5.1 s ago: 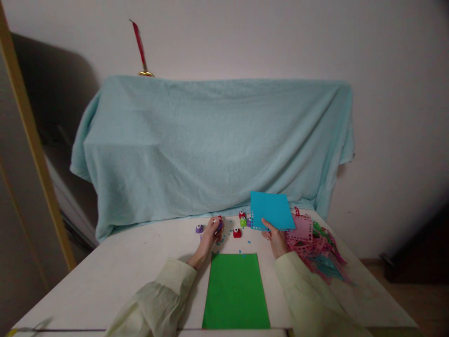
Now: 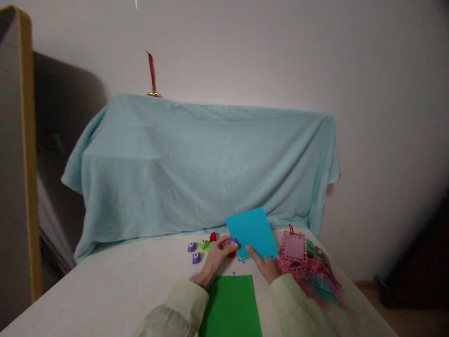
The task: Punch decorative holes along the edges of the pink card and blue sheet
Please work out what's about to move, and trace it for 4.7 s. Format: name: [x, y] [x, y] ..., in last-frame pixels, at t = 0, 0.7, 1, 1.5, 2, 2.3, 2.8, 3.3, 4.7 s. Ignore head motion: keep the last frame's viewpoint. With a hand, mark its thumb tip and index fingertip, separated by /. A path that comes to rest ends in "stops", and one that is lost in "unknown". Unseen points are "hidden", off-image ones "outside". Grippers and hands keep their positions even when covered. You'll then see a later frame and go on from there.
purple craft punch: [232, 244] [230, 244] [230, 245] [230, 246] [229, 242] [222, 237] [225, 235] [225, 238] [228, 239]
left hand: [236, 246]/[235, 237] [234, 242]/[235, 240] [234, 243]/[236, 241] [234, 245]/[236, 242] [233, 240]/[232, 236] [224, 235]/[227, 233] [227, 237]/[228, 229] [228, 244]/[228, 234] [234, 245]/[230, 233]
right hand: [250, 247]/[252, 236] [249, 250]/[250, 237] [249, 251]/[250, 239] [246, 253]/[247, 241] [252, 246]/[256, 237] [256, 242]/[264, 232] [253, 243]/[257, 243] [254, 241]/[257, 245] [258, 239]/[258, 238]

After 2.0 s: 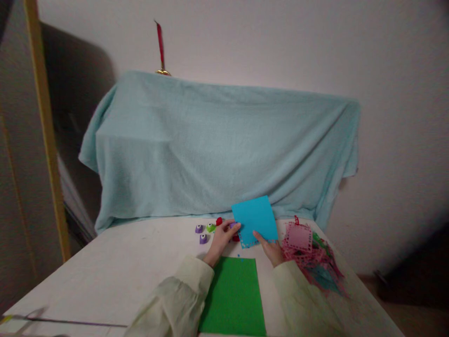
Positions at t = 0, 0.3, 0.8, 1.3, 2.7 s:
left hand: [239, 226]/[239, 222] [231, 220]/[233, 218] [234, 222]/[234, 215] [235, 229]/[235, 220] [240, 230]/[237, 219]
right hand: [258, 233]/[262, 225] [261, 229]/[269, 221] [259, 229]/[262, 231] [260, 228]/[263, 232] [265, 227]/[264, 226]

